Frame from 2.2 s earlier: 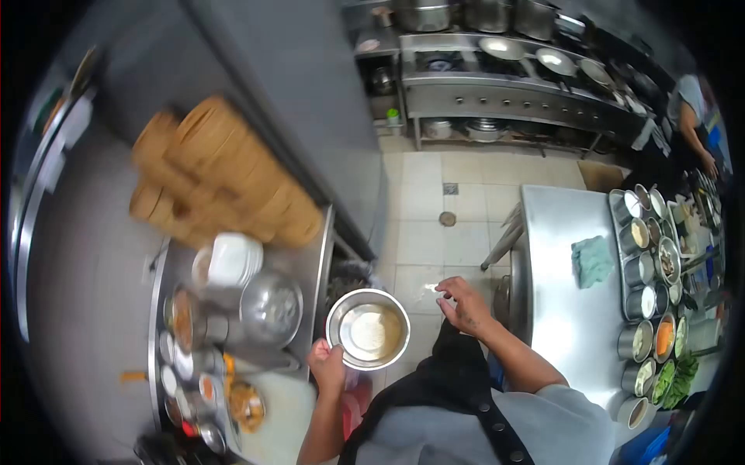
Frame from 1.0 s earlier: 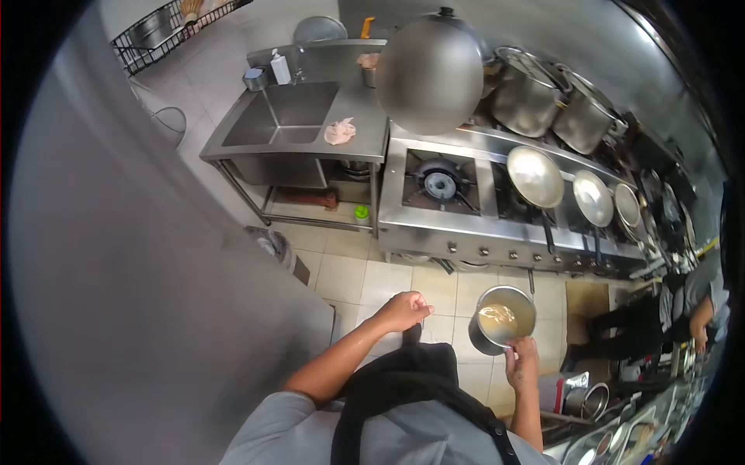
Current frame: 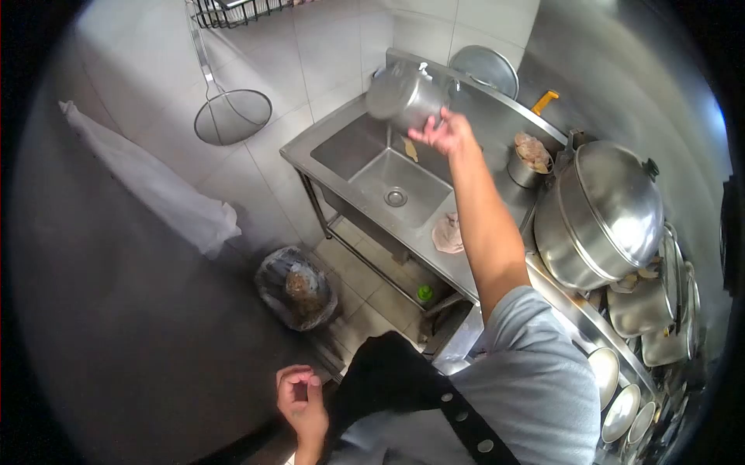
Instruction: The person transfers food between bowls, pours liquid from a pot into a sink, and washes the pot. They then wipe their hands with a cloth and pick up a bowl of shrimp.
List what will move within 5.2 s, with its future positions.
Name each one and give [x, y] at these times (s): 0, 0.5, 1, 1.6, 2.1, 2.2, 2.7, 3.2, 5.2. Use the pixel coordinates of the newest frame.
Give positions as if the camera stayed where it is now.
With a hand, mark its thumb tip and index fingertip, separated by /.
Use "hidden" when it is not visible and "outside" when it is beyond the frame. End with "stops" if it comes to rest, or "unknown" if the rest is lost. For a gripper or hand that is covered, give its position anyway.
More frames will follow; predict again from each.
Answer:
deep steel pot: [405, 98] [385, 79] [376, 149] [366, 147] [412, 149] [431, 144] [394, 146] [368, 161] [395, 162]
blue and green sponge: [387, 76] [387, 76] [387, 76] [387, 76] [387, 76] [387, 76] [387, 76] [381, 83] [383, 166]
chrome gooseneck faucet: [449, 95] [449, 95] [449, 95] [449, 95] [452, 85] [446, 84] [437, 85] stops
left hand: [316, 375]/[312, 376] [278, 340]/[275, 341] [344, 184]/[332, 176] [357, 152]/[363, 155] [398, 148]/[400, 151] [417, 143]/[418, 146] [383, 143]/[382, 146] [354, 157]/[349, 159] [378, 167]/[376, 152]
right hand: [441, 106]/[432, 108] [409, 82]/[404, 88] [391, 170]/[389, 165] [426, 114]/[427, 117] [467, 87]/[463, 89] [453, 81]/[451, 85] [393, 80]/[394, 78] [387, 83]/[387, 84] [381, 161]/[382, 163]

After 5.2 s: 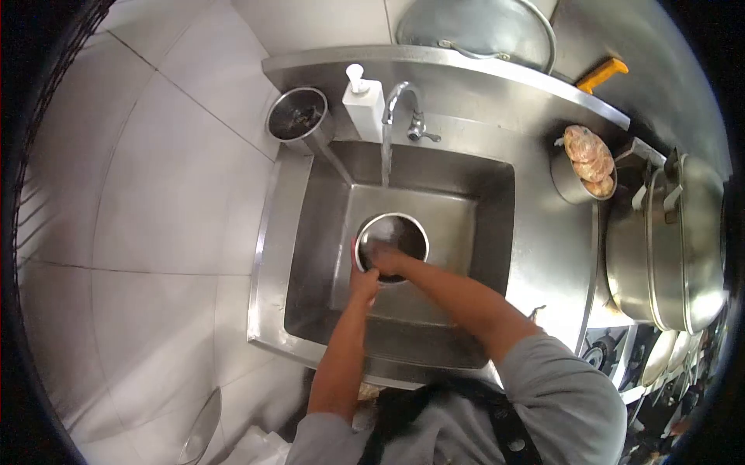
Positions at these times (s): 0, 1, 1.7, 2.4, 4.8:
deep steel pot: [391, 246] [385, 212] [408, 193] [492, 304] outside
blue and green sponge: [372, 249] [301, 111] [301, 111] hidden hidden
chrome gooseneck faucet: [405, 105] [405, 105] [405, 105] [406, 120] hidden
left hand: [374, 272]/[355, 244] [379, 202]/[368, 189] [370, 202]/[373, 206] [414, 128]/[406, 121] [628, 454]/[636, 449]
right hand: [371, 258]/[372, 253] [392, 205]/[397, 209] [402, 215]/[408, 211] [527, 294]/[503, 297] outside

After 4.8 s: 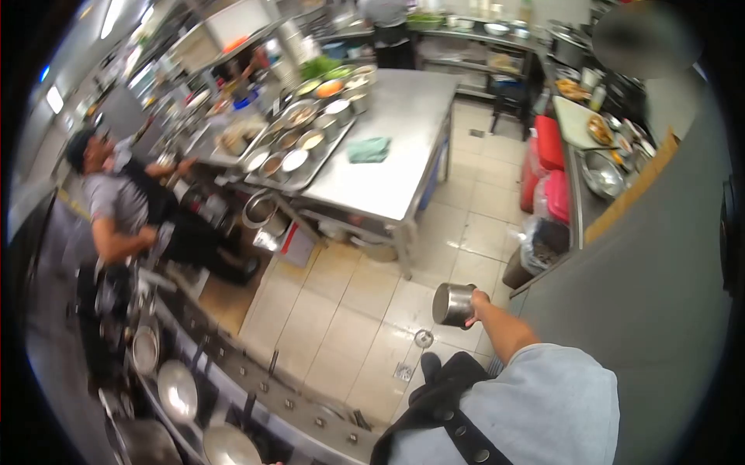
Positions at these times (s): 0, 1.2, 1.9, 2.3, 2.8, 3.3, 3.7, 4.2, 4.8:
deep steel pot: [455, 306] [455, 145] [539, 99] [570, 105] [577, 100] stops
bag of marinated chicken: hidden hidden hidden hidden [567, 102] [578, 88] [578, 113] stops
bag of marinated chicken: hidden hidden hidden hidden hidden hidden [571, 95] [572, 91] [578, 70]
left hand: outside [445, 145]/[450, 150] [530, 93]/[528, 95] [558, 103]/[555, 109] [557, 90]/[558, 95] [559, 81]/[560, 84] [562, 85]/[563, 86] [563, 80]/[562, 81] [570, 74]/[569, 74]
right hand: [474, 284]/[470, 293] [495, 136]/[502, 136] [557, 98]/[559, 104] [578, 74]/[583, 75] [566, 79]/[566, 78] [580, 62]/[582, 64] [583, 77]/[586, 79] [578, 89]/[579, 92] [584, 72]/[585, 73]

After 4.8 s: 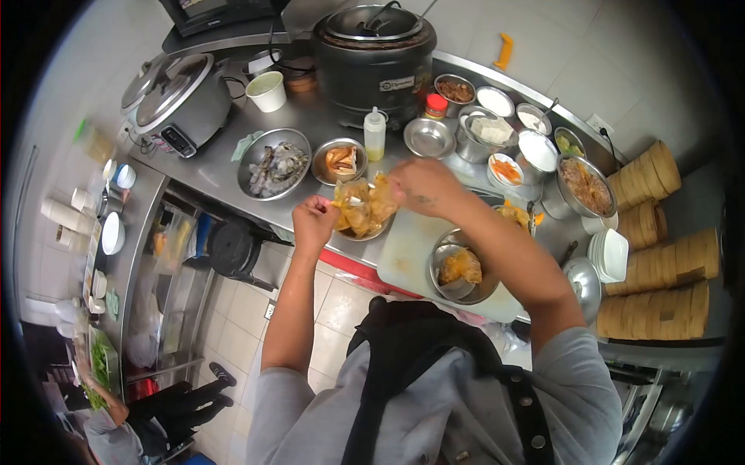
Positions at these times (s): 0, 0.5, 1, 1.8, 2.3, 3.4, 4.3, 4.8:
shallow steel bowl: [362, 215] [362, 215] [362, 215] [357, 218] [387, 227] [441, 227] [431, 139] [431, 139]
bag of marinated chicken: [378, 201] [480, 258] [485, 262] hidden hidden hidden hidden hidden
bag of marinated chicken: [350, 209] [410, 210] [468, 262] hidden hidden hidden hidden hidden
bag of marinated chicken: hidden hidden [369, 203] [356, 217] [399, 228] [456, 240] [466, 263] hidden
left hand: [333, 203]/[330, 206] [392, 197]/[393, 196] [413, 231]/[410, 220] [342, 226]/[335, 228] [364, 230]/[363, 225] [417, 228]/[413, 225] [434, 178]/[435, 177] [450, 243]/[449, 243]
right hand: [401, 192]/[403, 187] [498, 237]/[498, 234] [507, 209]/[507, 199] [359, 195]/[359, 195] [412, 193]/[417, 189] [484, 233]/[484, 219] [526, 314]/[525, 320] [494, 288]/[489, 300]

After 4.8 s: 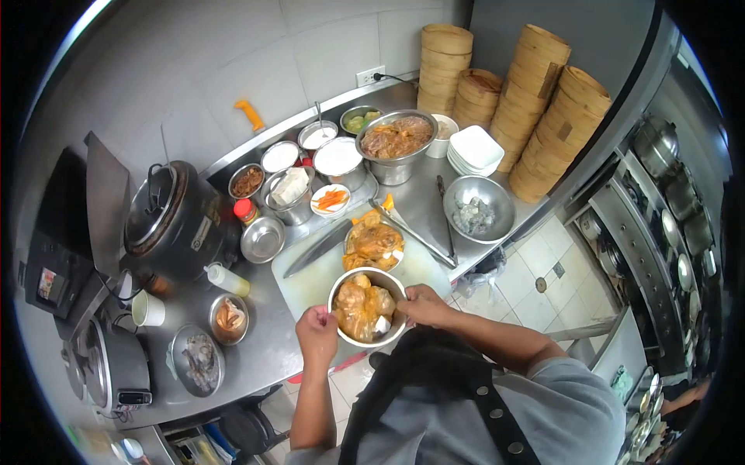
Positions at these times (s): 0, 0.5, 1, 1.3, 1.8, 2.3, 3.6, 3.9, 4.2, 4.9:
deep steel pot: [368, 307] [412, 168] [412, 70] [405, 92] [398, 101] stops
steel bowl heaped with bagged chicken: [374, 245] [374, 245] [374, 245] [374, 245] [374, 245] [374, 245] [415, 172] [446, 109] [442, 111] [426, 116]
left hand: [331, 310]/[331, 309] [321, 234]/[311, 227] [321, 389]/[317, 384] [344, 422]/[350, 417] [332, 380]/[329, 375] [351, 286]/[346, 285] [376, 249]/[362, 241] [340, 310]/[332, 310] [329, 335]/[323, 334] [335, 337]/[329, 338]
right hand: [395, 300]/[403, 309] [437, 168]/[436, 175] [424, 74]/[424, 81] [417, 92]/[415, 98] [415, 73]/[416, 81] [416, 224]/[418, 230] [444, 160]/[441, 171] [465, 111]/[462, 114] [459, 114]/[454, 115] [443, 110]/[442, 113]

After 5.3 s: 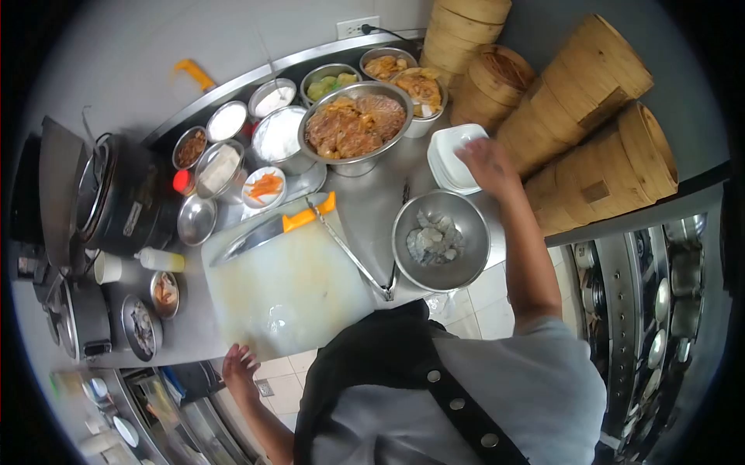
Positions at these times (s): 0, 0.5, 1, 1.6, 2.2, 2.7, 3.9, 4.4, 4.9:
large steel bowl of peeled shrimp: [440, 241] [442, 244] [319, 291] [277, 300] [277, 300] [277, 300] [277, 300] [277, 300] hidden
metal tongs: [370, 255] [370, 255] [370, 255] [359, 258] [372, 256] [405, 291] [459, 347] [506, 387] [548, 395]
small steel bowl of orange-edged slices: [165, 294] [165, 294] [165, 294] [165, 295] [180, 324] [174, 177] [184, 153] [184, 153] hidden
left hand: [234, 350]/[236, 343] [243, 326]/[244, 318] [235, 346]/[235, 337] [169, 313]/[174, 313] [177, 342]/[178, 340] [163, 193]/[168, 193] [203, 182]/[206, 184] [163, 198]/[172, 199] [428, 334]/[424, 321]
right hand: [458, 152]/[469, 145] [481, 261]/[479, 264] [370, 291]/[371, 290] [370, 279]/[379, 273] [402, 293]/[408, 281] [416, 343]/[438, 321] [426, 397]/[454, 386] [457, 415]/[481, 408] [524, 401]/[518, 400]

